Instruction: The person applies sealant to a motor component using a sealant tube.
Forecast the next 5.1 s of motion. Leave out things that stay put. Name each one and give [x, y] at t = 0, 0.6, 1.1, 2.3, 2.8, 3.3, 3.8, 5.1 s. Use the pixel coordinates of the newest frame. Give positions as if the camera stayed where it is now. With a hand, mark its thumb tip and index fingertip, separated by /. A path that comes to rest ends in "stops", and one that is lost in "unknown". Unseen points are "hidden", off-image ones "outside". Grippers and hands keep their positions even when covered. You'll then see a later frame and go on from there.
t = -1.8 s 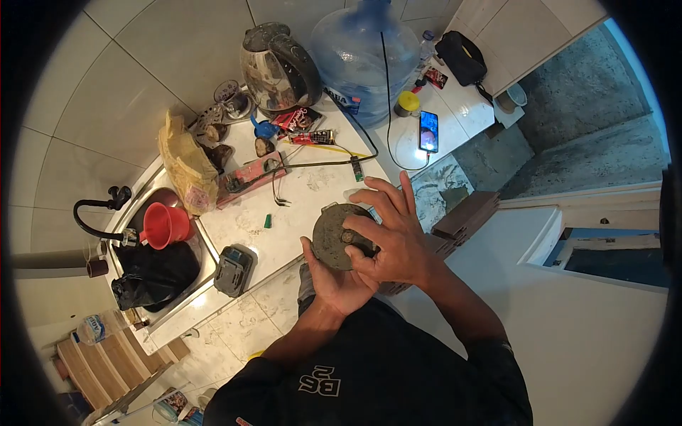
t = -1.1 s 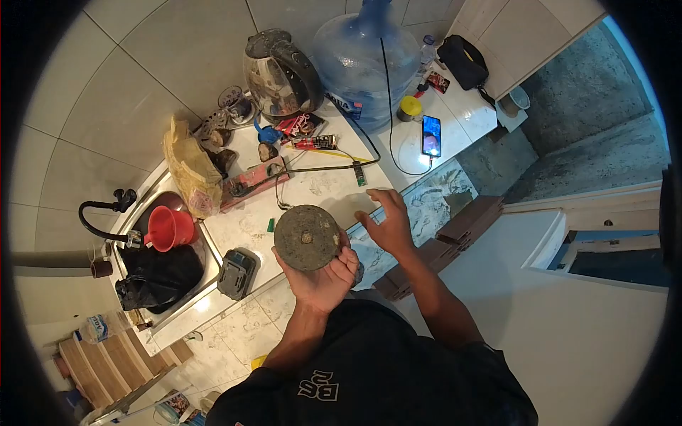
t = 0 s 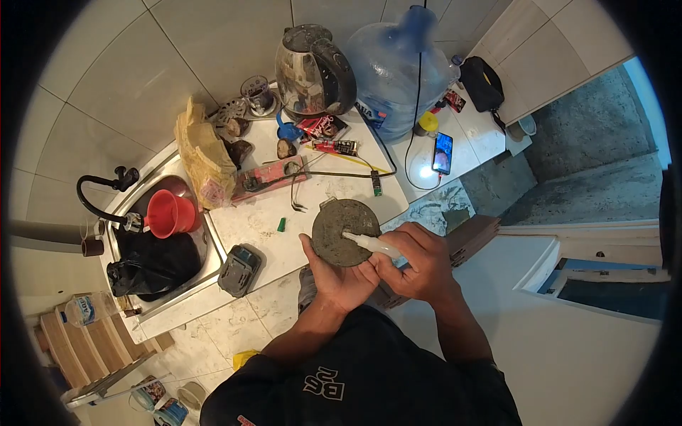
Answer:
dusty gray-green device with round base: [345, 231] [347, 232] [350, 230] [277, 225] [289, 222] [296, 229] [300, 225] [302, 205]
left hand: [302, 234]/[353, 216] [302, 234]/[356, 217] [302, 232]/[356, 214] [224, 246]/[266, 193] [242, 226]/[284, 199] [232, 227]/[303, 204] [235, 215]/[311, 190] [256, 210]/[313, 186]
right hand: [380, 255]/[384, 240] [384, 254]/[390, 241] [389, 255]/[395, 242] [347, 214]/[355, 205] [354, 216]/[361, 207] [354, 216]/[361, 203] [359, 225]/[373, 195] [302, 260]/[303, 225]

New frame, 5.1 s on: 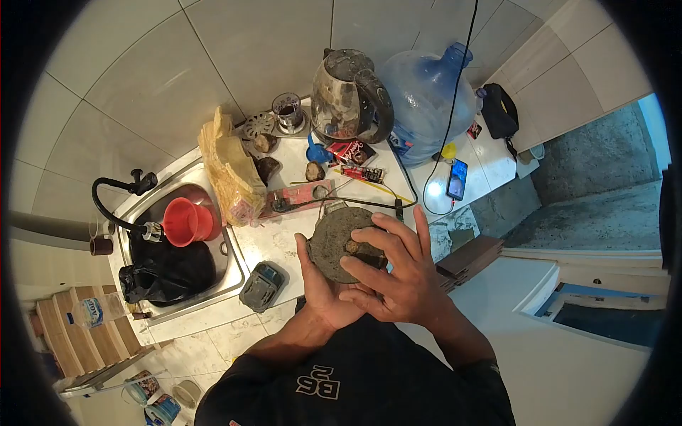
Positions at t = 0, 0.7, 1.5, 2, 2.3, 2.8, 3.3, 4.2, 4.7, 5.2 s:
dusty gray-green device with round base: [344, 241] [342, 242] [323, 252] [344, 275] [382, 280] [393, 281] [395, 277] [400, 281] stops
white sealant tube with nozzle: hidden hidden hidden [415, 264] [440, 318] [414, 328] [405, 322] [419, 322] stops
left hand: [293, 238]/[353, 221] [292, 236]/[349, 225] [287, 251]/[317, 233] [345, 294]/[335, 259] [389, 302]/[383, 257] [404, 306]/[402, 258] [410, 306]/[403, 259] [404, 307]/[407, 259] [404, 312]/[406, 257] [396, 313]/[403, 253]
right hand: [346, 294]/[350, 264] [345, 294]/[348, 266] [390, 260]/[404, 239] [404, 275]/[407, 262] [438, 322]/[444, 311] [423, 333]/[426, 323] [413, 329]/[416, 321] [429, 329]/[432, 319] stops

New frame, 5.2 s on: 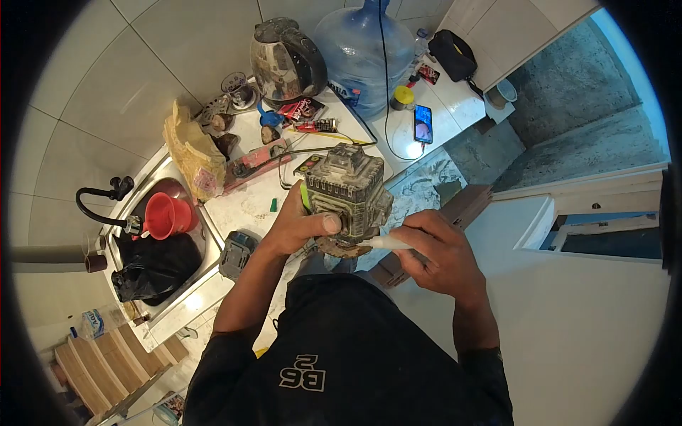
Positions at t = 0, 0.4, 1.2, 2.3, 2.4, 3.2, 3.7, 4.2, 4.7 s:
dusty gray-green device with round base: [346, 198] [345, 200] [344, 203] [345, 207] [343, 207] [331, 213] [331, 215] [333, 215] [343, 214]
white sealant tube with nozzle: [389, 243] [390, 247] [394, 247] [402, 247] [400, 249] [397, 249] [395, 254] [407, 240] [393, 259]
left hand: [341, 224]/[348, 171] [324, 223]/[341, 168] [298, 220]/[335, 169] [291, 228]/[337, 171] [284, 226]/[333, 170] [320, 187]/[356, 186] [317, 178]/[360, 190] [312, 187]/[365, 195] [309, 200]/[372, 190]
right hand: [403, 251]/[396, 235] [404, 255]/[401, 240] [408, 254]/[404, 239] [415, 253]/[409, 238] [415, 255]/[408, 240] [408, 256]/[402, 240] [408, 261]/[402, 246] [414, 250]/[414, 232] [405, 265]/[401, 252]

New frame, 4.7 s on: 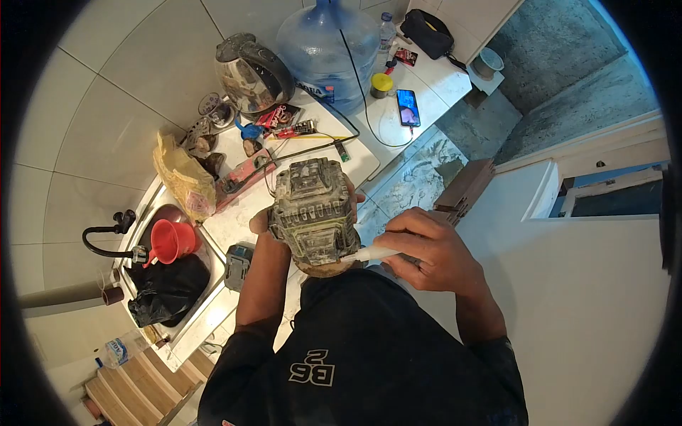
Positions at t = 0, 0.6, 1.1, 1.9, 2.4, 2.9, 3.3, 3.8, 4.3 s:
dusty gray-green device with round base: [314, 216] [322, 201] [336, 183] [365, 186] [372, 195] [364, 195] [364, 194] [353, 179] [345, 175]
white sealant tube with nozzle: [375, 253] [397, 227] [415, 195] [403, 144] [408, 141] [403, 140] [421, 158] [390, 231] [363, 224]
left hand: [277, 208]/[342, 187] [262, 215]/[321, 169] [334, 186]/[338, 163] [372, 199]/[346, 174] [364, 214]/[357, 166] [370, 208]/[354, 169] [371, 203]/[343, 170] [365, 189]/[322, 160] [359, 190]/[311, 156]
right hand: [389, 258]/[381, 245] [397, 241]/[398, 222] [416, 207]/[405, 194] [408, 147]/[391, 144] [419, 141]/[390, 144] [414, 141]/[388, 149] [430, 161]/[406, 155] [392, 244]/[397, 224] [368, 235]/[371, 217]

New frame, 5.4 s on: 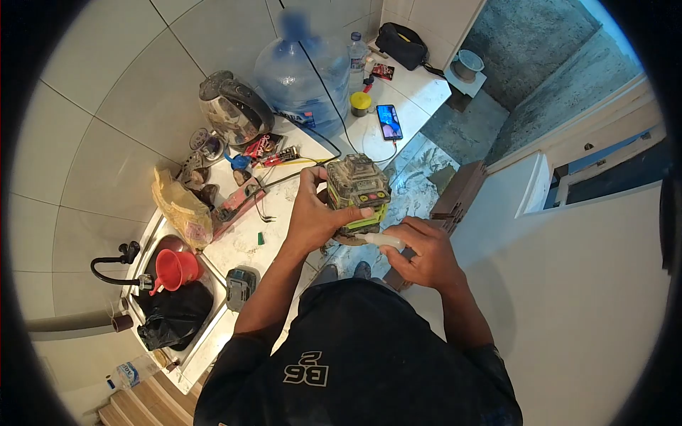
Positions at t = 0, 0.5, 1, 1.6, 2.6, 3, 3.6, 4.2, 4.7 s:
white sealant tube with nozzle: [383, 241] [384, 243] [368, 242] [384, 238] [393, 240] [394, 242] [389, 239] [398, 238] [405, 239]
left hand: [371, 209]/[332, 172] [367, 210]/[332, 179] [375, 201]/[328, 177] [365, 198]/[326, 178] [354, 209]/[336, 174] [356, 216]/[335, 172] [365, 226]/[335, 169] [358, 229]/[329, 170] [345, 238]/[329, 170]
right hand: [387, 249]/[389, 235] [388, 252]/[390, 237] [367, 250]/[371, 238] [388, 248]/[390, 234] [396, 250]/[397, 236] [396, 251]/[398, 238] [391, 248]/[394, 235] [401, 246]/[403, 235] [406, 250]/[408, 237]

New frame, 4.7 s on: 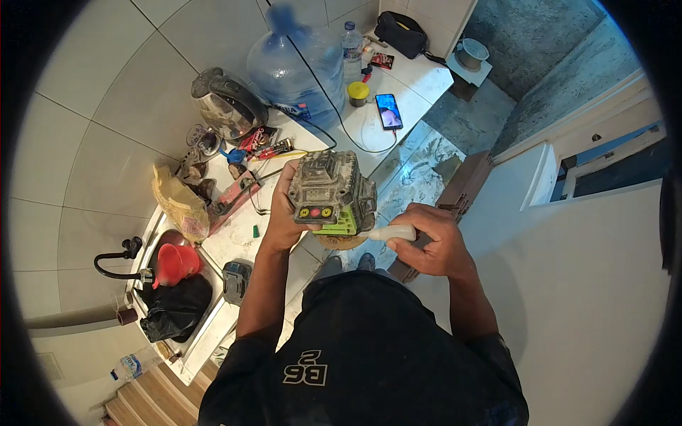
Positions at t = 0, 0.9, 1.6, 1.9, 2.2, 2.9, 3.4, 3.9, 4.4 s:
dusty gray-green device with round base: [330, 197] [338, 201] [338, 204] [338, 202] [334, 205] hidden hidden [324, 210] [322, 208]
white sealant tube with nozzle: [391, 232] [400, 231] [403, 229] [403, 230] [404, 223] [406, 226] [406, 222] [405, 217] [413, 221]
left hand: [324, 232]/[314, 162] [321, 232]/[321, 163] [328, 221]/[323, 162] [324, 222]/[324, 164] [319, 196]/[322, 163] unknown
right hand: [392, 244]/[394, 230] [401, 242]/[403, 230] [403, 239]/[406, 228] [402, 240]/[406, 228] [404, 233]/[405, 221] [404, 235]/[408, 225] [403, 232]/[407, 222] [401, 227]/[404, 218] [413, 231]/[413, 220]

